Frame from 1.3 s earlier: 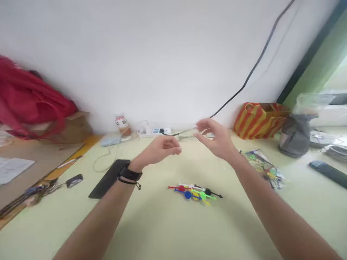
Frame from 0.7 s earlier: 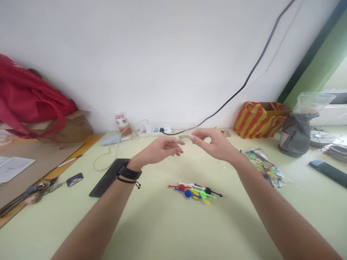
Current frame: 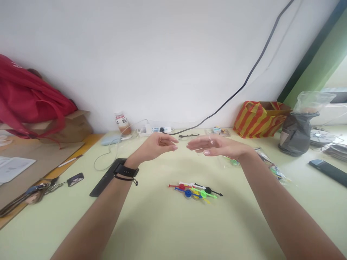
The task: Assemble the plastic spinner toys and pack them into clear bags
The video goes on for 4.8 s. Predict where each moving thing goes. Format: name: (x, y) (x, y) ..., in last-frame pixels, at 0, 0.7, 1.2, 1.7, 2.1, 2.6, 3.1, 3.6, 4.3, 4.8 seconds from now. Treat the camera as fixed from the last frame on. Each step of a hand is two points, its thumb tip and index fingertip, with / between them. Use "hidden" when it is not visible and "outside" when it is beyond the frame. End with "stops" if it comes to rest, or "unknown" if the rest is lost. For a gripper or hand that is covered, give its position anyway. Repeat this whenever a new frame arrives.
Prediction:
clear zip bag: (187, 146) (186, 147) (189, 147) (184, 151) (176, 151) (177, 151) (178, 151) (181, 151) (179, 152) (179, 154)
white spinner arrow: (191, 185) (191, 185) (191, 185) (191, 185) (191, 185) (194, 184) (198, 173) (199, 137) (168, 163) (168, 164)
black spinner arrow: (208, 190) (208, 190) (208, 190) (208, 190) (208, 190) (208, 190) (208, 190) (208, 190) (208, 190) (212, 154)
left hand: (180, 148)/(179, 144) (181, 142)/(182, 142) (195, 169)/(199, 133) (182, 161)/(189, 135) (173, 158)/(173, 138) (174, 158)/(176, 138) (176, 159)/(179, 143) (177, 160)/(187, 145) (177, 158)/(186, 147) (178, 156)/(187, 146)
right hand: (204, 156)/(189, 145) (201, 164)/(186, 146) (198, 126)/(184, 140) (191, 134)/(187, 143) (188, 177)/(185, 176) (187, 184)/(182, 186) (196, 166)/(195, 167) (213, 137)/(212, 137) (201, 183)/(202, 179) (216, 148)/(214, 145)

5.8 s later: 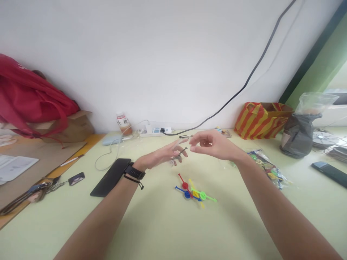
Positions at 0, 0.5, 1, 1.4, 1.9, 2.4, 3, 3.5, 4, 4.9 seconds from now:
clear zip bag: (180, 154) (182, 150) (177, 151) (180, 154) (181, 157) (184, 156) (185, 158) (183, 157) (183, 157) (179, 153)
black spinner arrow: (178, 155) (179, 153) (180, 151) (184, 154) (184, 159) (186, 157) (188, 160) (187, 159) (187, 160) (182, 151)
yellow spinner arrow: (196, 194) (196, 194) (196, 194) (196, 194) (192, 175) (192, 133) (190, 142) (193, 144) (188, 153) (178, 154)
left hand: (181, 152)/(189, 141) (182, 145)/(188, 152) (184, 151)/(182, 148) (187, 161)/(185, 151) (190, 165)/(190, 157) (190, 164)/(189, 155) (192, 168)/(191, 156) (190, 165)/(189, 155) (191, 165)/(187, 162) (188, 159)/(184, 151)
right hand: (192, 146)/(192, 149) (201, 134)/(199, 131) (188, 185)/(187, 181) (187, 190)/(186, 188) (195, 170)/(190, 167) (202, 132)/(202, 129) (196, 136)/(196, 136) (199, 137)/(197, 138) (193, 145)/(189, 147) (193, 171)/(192, 167)

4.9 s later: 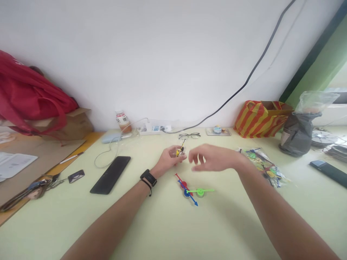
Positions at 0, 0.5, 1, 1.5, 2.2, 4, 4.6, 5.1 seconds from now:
clear zip bag: (178, 151) (182, 155) (184, 156) (184, 155) (184, 155) (179, 149) (183, 154) (184, 157)
black spinner arrow: (182, 149) (187, 153) (189, 156) (188, 154) (189, 155) (182, 147) (187, 155) (189, 158)
yellow spinner arrow: (178, 152) (181, 156) (184, 157) (183, 157) (183, 158) (178, 151) (181, 157) (183, 160)
green spinner arrow: (200, 192) (198, 173) (195, 134) (193, 136) (186, 151) (179, 147) (184, 153) (186, 156)
red spinner arrow: (183, 185) (183, 185) (183, 185) (183, 185) (183, 185) (179, 186) (192, 138) (194, 139)
left hand: (187, 157)/(184, 149) (190, 163)/(189, 154) (191, 164)/(189, 155) (190, 162)/(187, 153) (190, 161)/(186, 158) (184, 153)/(183, 151) (189, 161)/(188, 156) (191, 163)/(190, 157)
right hand: (192, 169)/(191, 165) (198, 167)/(193, 170) (202, 125)/(202, 125) (201, 132)/(199, 133) (197, 138)/(192, 136) (189, 177)/(177, 180) (202, 140)/(195, 143) (202, 135)/(198, 136)

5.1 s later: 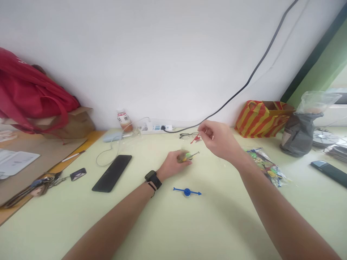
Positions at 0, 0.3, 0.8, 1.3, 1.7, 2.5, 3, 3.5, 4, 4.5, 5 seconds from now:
green spinner arrow: (188, 155) (187, 155) (188, 155) (193, 153) (188, 160) (185, 154) (182, 150) (184, 154) (185, 154) (185, 154) (187, 157)
red spinner arrow: (197, 138) (194, 143) (195, 150) (194, 148) (193, 157) (190, 153) (185, 147) (189, 153) (190, 154) (190, 154) (192, 156)
blue spinner arrow: (187, 192) (187, 192) (187, 192) (187, 192) (187, 192) (187, 192) (185, 192) (201, 129) (196, 147) (195, 153) (196, 156)
left hand: (192, 162)/(191, 156) (191, 161)/(191, 156) (192, 161)/(193, 155) (194, 163)/(193, 154) (195, 169)/(196, 155) (192, 160)/(192, 157) (189, 158)/(187, 149) (194, 166)/(191, 157) (195, 165)/(191, 156) (194, 165)/(191, 155) (196, 167)/(193, 158)
right hand: (204, 134)/(200, 135) (200, 138)/(195, 136) (199, 143)/(196, 147) (193, 142)/(194, 147) (192, 145)/(193, 150) (192, 138)/(192, 138) (182, 191)/(179, 193) (207, 119)/(204, 119) (197, 138)/(194, 138) (199, 146)/(196, 150) (198, 148)/(204, 156)

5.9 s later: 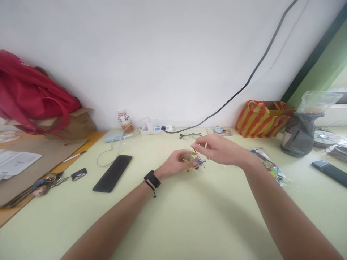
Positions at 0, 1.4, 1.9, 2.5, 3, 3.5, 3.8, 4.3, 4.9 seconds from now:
clear zip bag: (194, 162) (198, 160) (196, 161) (190, 151) (191, 177) (190, 179) (189, 179) (186, 180) (185, 179)
black spinner arrow: hidden (201, 165) (199, 165) (194, 160) (192, 190) (193, 191) (193, 190) (189, 194) (187, 191)
yellow spinner arrow: (191, 168) hidden hidden hidden (192, 187) (186, 190) (186, 189) (182, 193) (183, 191)
green spinner arrow: (193, 159) (197, 161) (194, 159) (190, 155) (190, 182) (190, 183) (189, 183) (186, 187) (185, 184)
red spinner arrow: (197, 159) (202, 160) (201, 159) (197, 154) (198, 182) (198, 181) (196, 181) (193, 184) (192, 181)
blue spinner arrow: (201, 162) (200, 144) (197, 156) (185, 154) (185, 177) (184, 181) (184, 181) (180, 183) (179, 182)
left hand: (199, 164)/(199, 161) (197, 167)/(199, 158) (197, 163)/(198, 159) (191, 146)/(191, 147) (192, 166)/(192, 170) (190, 168)/(190, 165) (184, 164)/(181, 165) (177, 161)/(178, 159) (180, 162)/(179, 156)
right hand: (194, 145)/(204, 155) (200, 132)/(215, 145) (194, 147)/(200, 154) (206, 126)/(210, 121) (199, 170)/(198, 162) (201, 165)/(200, 164) (200, 163)/(198, 161) stops

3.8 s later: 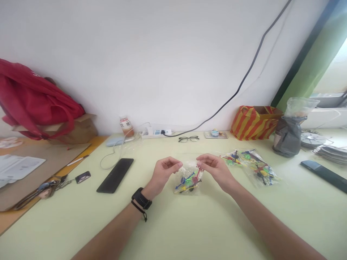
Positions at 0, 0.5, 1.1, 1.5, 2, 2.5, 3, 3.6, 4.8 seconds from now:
clear zip bag: (188, 178) (185, 180) (184, 178) (186, 178) (186, 178) (187, 177) (186, 178) (184, 175) (185, 190)
black spinner arrow: (191, 188) (188, 192) (186, 190) (188, 188) (188, 188) (190, 186) (190, 185) (188, 183) (188, 198)
yellow spinner arrow: (185, 188) (182, 191) (183, 190) (181, 188) (180, 187) (182, 187) (181, 186) (181, 182) (180, 198)
green spinner arrow: (188, 182) (185, 186) (184, 183) (186, 182) (186, 181) (187, 180) (187, 180) (185, 177) (186, 192)
red spinner arrow: (195, 180) (192, 183) (191, 181) (192, 180) (191, 179) (193, 177) (192, 176) (191, 175) (192, 188)
blue spinner arrow: (183, 181) (180, 183) (179, 181) (181, 180) (180, 179) (182, 179) (181, 178) (180, 175) (180, 189)
left hand: (183, 165)/(181, 166) (177, 162)/(177, 160) (180, 163)/(178, 158) (178, 163)/(179, 161) (179, 165)/(179, 161) (177, 163)/(178, 161) (180, 166)/(179, 163) (180, 167)/(181, 164) (186, 176)/(185, 179)
right hand: (198, 163)/(196, 161) (198, 163)/(195, 162) (196, 165)/(195, 161) (199, 164)/(197, 164) (198, 165)/(195, 165) (199, 164)/(197, 164) (197, 164)/(196, 164) (197, 165)/(195, 165) (192, 179)/(196, 185)

